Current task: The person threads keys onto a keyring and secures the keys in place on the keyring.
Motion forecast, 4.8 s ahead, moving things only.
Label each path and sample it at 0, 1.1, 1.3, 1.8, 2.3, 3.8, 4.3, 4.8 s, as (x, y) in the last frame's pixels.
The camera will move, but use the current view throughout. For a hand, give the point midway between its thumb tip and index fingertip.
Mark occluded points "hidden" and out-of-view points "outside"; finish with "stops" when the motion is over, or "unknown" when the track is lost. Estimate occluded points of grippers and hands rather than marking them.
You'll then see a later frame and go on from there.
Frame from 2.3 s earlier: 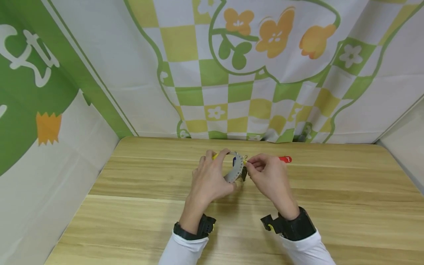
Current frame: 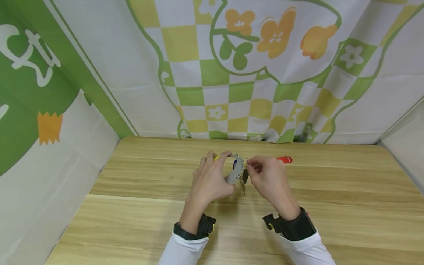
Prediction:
key with red tag: (283, 160) (283, 160) (283, 160) (283, 160) (283, 160) (283, 160) (280, 161) (276, 167)
right hand: (241, 165) (241, 166) (241, 166) (240, 166) (239, 167) (278, 161) stops

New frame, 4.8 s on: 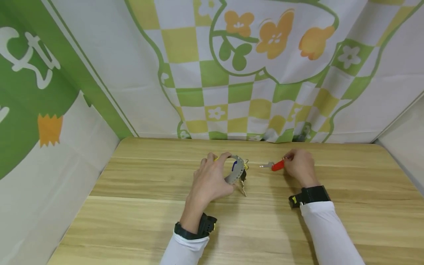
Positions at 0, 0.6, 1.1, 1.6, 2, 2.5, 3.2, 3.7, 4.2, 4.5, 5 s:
key with red tag: (276, 166) (267, 166) (253, 170) (250, 169) (256, 175) (252, 175) (252, 177) (247, 179) stops
right hand: (277, 158) (263, 155) (251, 158) (249, 160) (249, 161) (248, 162) (245, 164) (241, 166) (241, 168) stops

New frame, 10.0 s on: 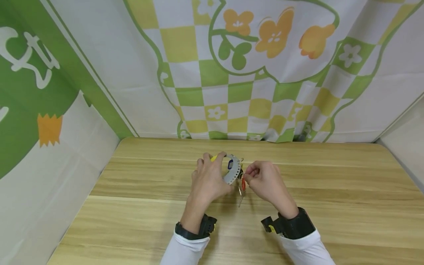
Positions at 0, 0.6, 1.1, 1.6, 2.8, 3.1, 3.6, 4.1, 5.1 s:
right hand: (240, 176) (239, 175) (238, 176) (239, 176) (238, 175) (238, 175) (237, 173) (235, 170) (236, 168)

